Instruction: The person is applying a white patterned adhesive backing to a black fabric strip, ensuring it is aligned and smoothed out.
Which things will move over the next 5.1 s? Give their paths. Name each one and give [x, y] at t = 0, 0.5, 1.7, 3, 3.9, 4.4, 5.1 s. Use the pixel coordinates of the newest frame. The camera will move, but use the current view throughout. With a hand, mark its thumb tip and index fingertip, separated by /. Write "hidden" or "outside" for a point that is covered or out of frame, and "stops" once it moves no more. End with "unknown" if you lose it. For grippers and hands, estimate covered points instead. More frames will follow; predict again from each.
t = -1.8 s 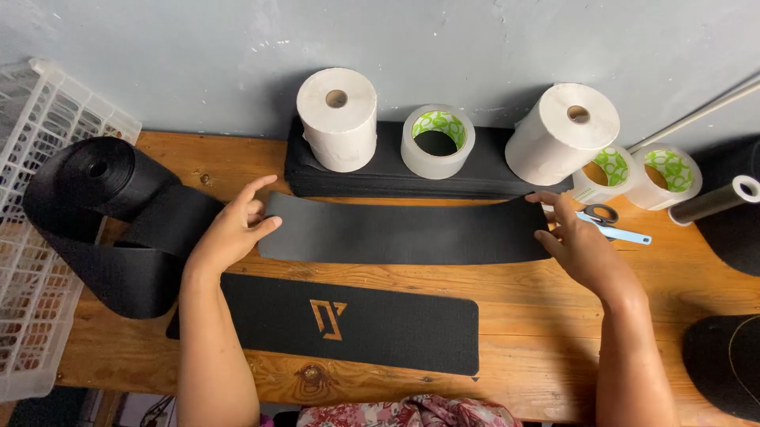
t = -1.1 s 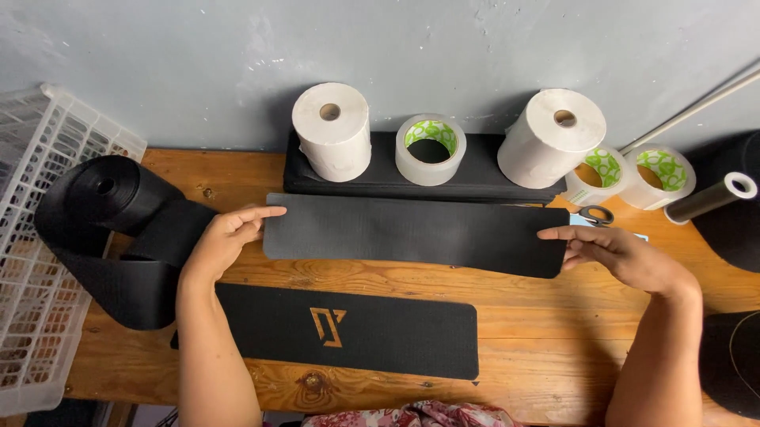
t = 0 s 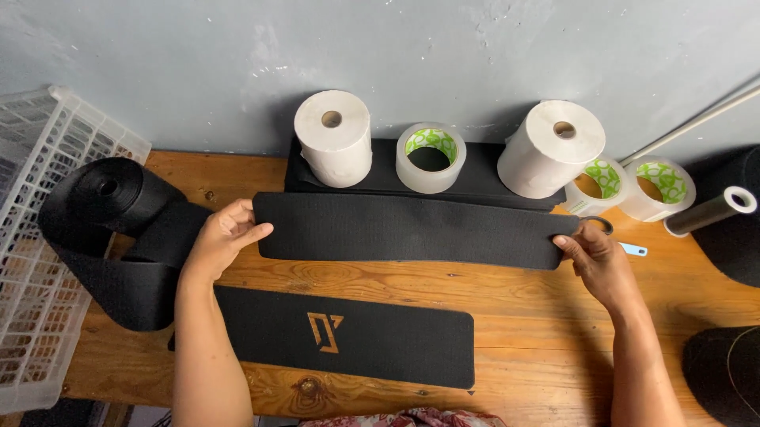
plain black fabric strip: [413, 230] [407, 245] [407, 239] [405, 256] [406, 285] [408, 265] [404, 250]
light blue plastic tool: [626, 248] [626, 248] [626, 248] [626, 248] [574, 244] [596, 264] [596, 264]
left hand: [269, 228]/[268, 216] [270, 232]/[267, 219] [270, 229]/[276, 217] [276, 236]/[275, 210] [291, 260]/[293, 241] [285, 242]/[284, 236] [281, 227]/[272, 215]
right hand: [558, 239]/[570, 257] [542, 249]/[565, 258] [549, 242]/[552, 242] [554, 248]/[553, 242] [524, 288]/[524, 270] [531, 257]/[530, 250] [527, 249]/[531, 230]

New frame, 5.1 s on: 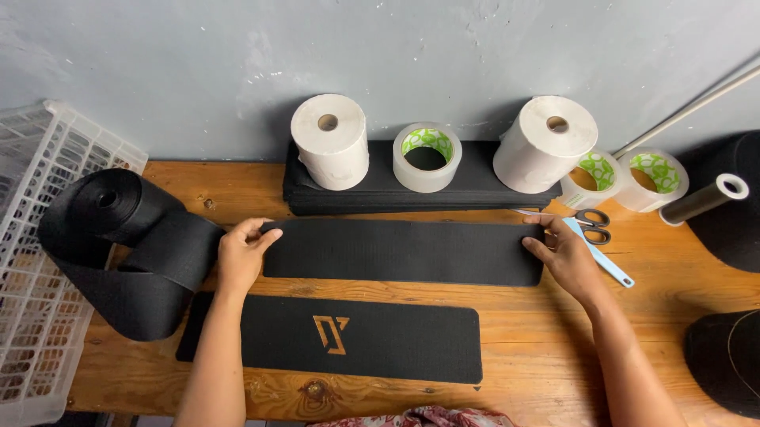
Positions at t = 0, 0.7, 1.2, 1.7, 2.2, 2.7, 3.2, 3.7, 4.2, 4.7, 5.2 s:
plain black fabric strip: [404, 250] [409, 240] [410, 240] [395, 246] [391, 246] [401, 252] [393, 238] [400, 244] stops
left hand: [280, 232]/[271, 221] [277, 242]/[279, 223] [277, 235]/[275, 225] [272, 235]/[261, 210] [365, 299]/[381, 240] [385, 288]/[393, 231] [374, 258]/[384, 236] [394, 276]/[393, 237] [393, 284]/[389, 244] [397, 281]/[389, 260] [387, 267]/[387, 255]
right hand: [525, 244]/[528, 225] [539, 239]/[563, 246] [544, 236]/[561, 242] [541, 242]/[543, 223] [485, 303]/[491, 254] [502, 290]/[503, 255] [499, 266]/[499, 254] [471, 283]/[472, 246] [476, 281]/[477, 259] [482, 281]/[484, 260] [518, 182]/[547, 131]

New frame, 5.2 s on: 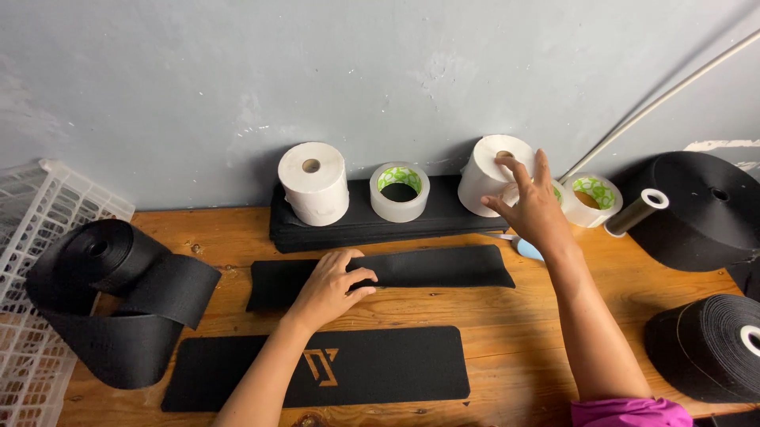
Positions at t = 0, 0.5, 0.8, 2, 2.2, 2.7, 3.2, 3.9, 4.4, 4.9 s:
plain black fabric strip: [381, 272] [378, 270] [374, 269] [397, 189] [391, 182] [396, 178] [393, 178] [395, 173] [396, 177] [393, 180]
white paper roll: [494, 176] [499, 182] [504, 211] [496, 306] stops
clear tape roll with green core: [399, 192] [399, 192] [399, 192] [399, 192] [399, 192] [399, 192] [399, 192] [401, 210] [393, 259] [405, 264]
left hand: [372, 290]/[371, 279] [368, 296]/[367, 274] [366, 292]/[364, 271] [396, 214]/[395, 181] [404, 205]/[403, 174] [410, 204]/[409, 174] [412, 204]/[411, 166] [411, 197]/[410, 168] [413, 199]/[410, 178] [405, 202]/[401, 186]
right hand: [479, 203]/[496, 159] [488, 207]/[512, 170] [499, 243]/[520, 200] [510, 352]/[502, 309] [508, 352]/[501, 309] [532, 344]/[509, 294] [463, 228]/[464, 193] [427, 216]/[417, 201] [420, 277]/[411, 262] [424, 281]/[416, 265]

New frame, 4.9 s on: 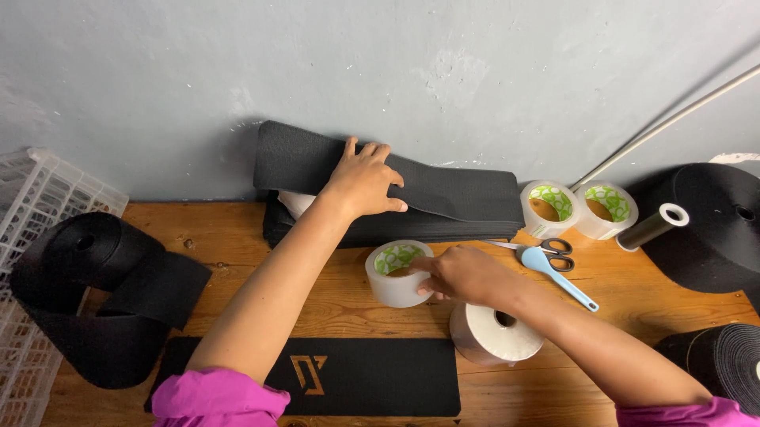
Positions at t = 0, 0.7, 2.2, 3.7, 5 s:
plain black fabric strip: [392, 181] [391, 187] [399, 196] [329, 197] [329, 197]
white paper roll: [496, 326] [496, 326] [545, 216] [490, 180] [490, 180]
white paper roll: [296, 202] [296, 202] [296, 202] [296, 202] [262, 184]
clear tape roll with green core: [400, 273] [414, 289] [414, 289] [409, 289] [388, 192]
left hand: [404, 205]/[401, 187] [402, 211]/[397, 191] [405, 220]/[400, 193] [326, 204]/[326, 156] [324, 210]/[255, 167]
right hand: [420, 291]/[412, 273] [453, 315]/[446, 265] [541, 236]/[580, 206] [417, 330]/[419, 289] [379, 215]/[398, 202]

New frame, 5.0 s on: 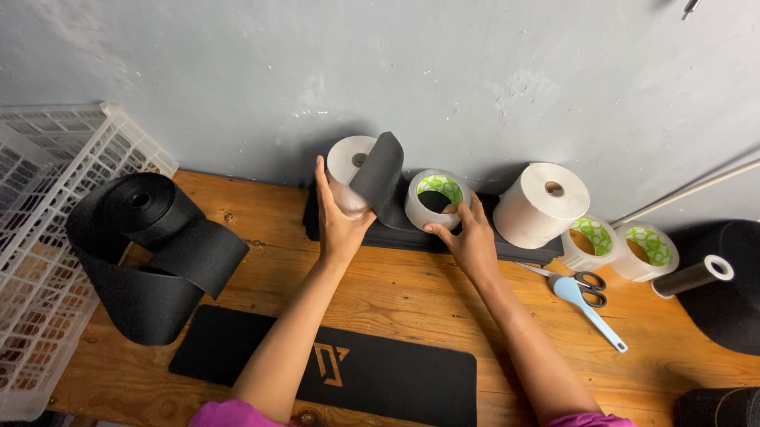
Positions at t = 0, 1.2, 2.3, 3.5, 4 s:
white paper roll: [350, 173] [358, 177] [359, 174] [302, 133] [360, 173]
left hand: [373, 208]/[319, 156] [409, 222]/[343, 161] [378, 200]/[341, 155] [337, 161]/[247, 141] [383, 192]/[340, 157]

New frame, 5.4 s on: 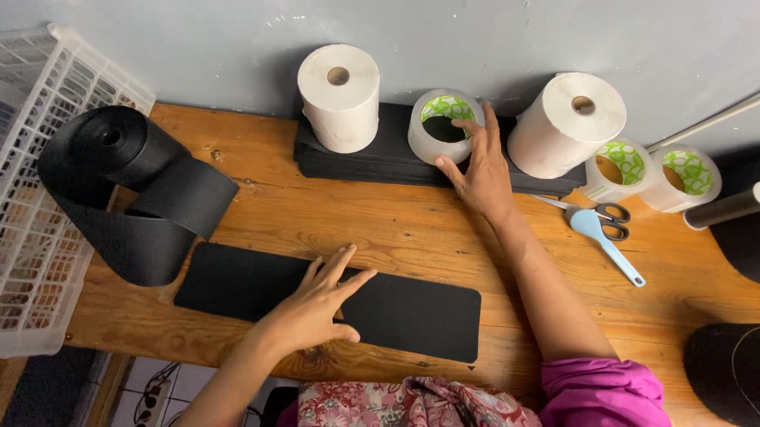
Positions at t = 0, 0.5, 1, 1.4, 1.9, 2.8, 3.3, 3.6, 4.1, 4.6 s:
black strip with cut-out logo: [329, 301] [323, 292] [328, 283] [319, 279] [319, 279] [319, 279] [305, 268] [320, 259] [347, 239] [364, 229]
black fabric roll with loose end: [122, 146] [122, 146] [122, 146] [119, 152] [119, 153] [126, 149] [121, 148] [134, 147] [137, 155] [133, 184]
left hand: [355, 339]/[375, 270] [364, 309]/[364, 259] [216, 241]/[229, 194] [128, 159]/[126, 115] [363, 257]/[385, 255] [406, 257]/[408, 235] [379, 236]/[403, 227] [373, 237]/[400, 225] [377, 218]/[391, 207] [371, 222]/[397, 207]
right hand: [437, 158]/[458, 122] [377, 271]/[375, 227] [382, 318]/[373, 261] [386, 313]/[371, 257] [397, 274]/[396, 222] [424, 238]/[410, 213] [412, 295]/[427, 224] [433, 293]/[436, 231] [454, 230]/[454, 214] [485, 223]/[483, 199]

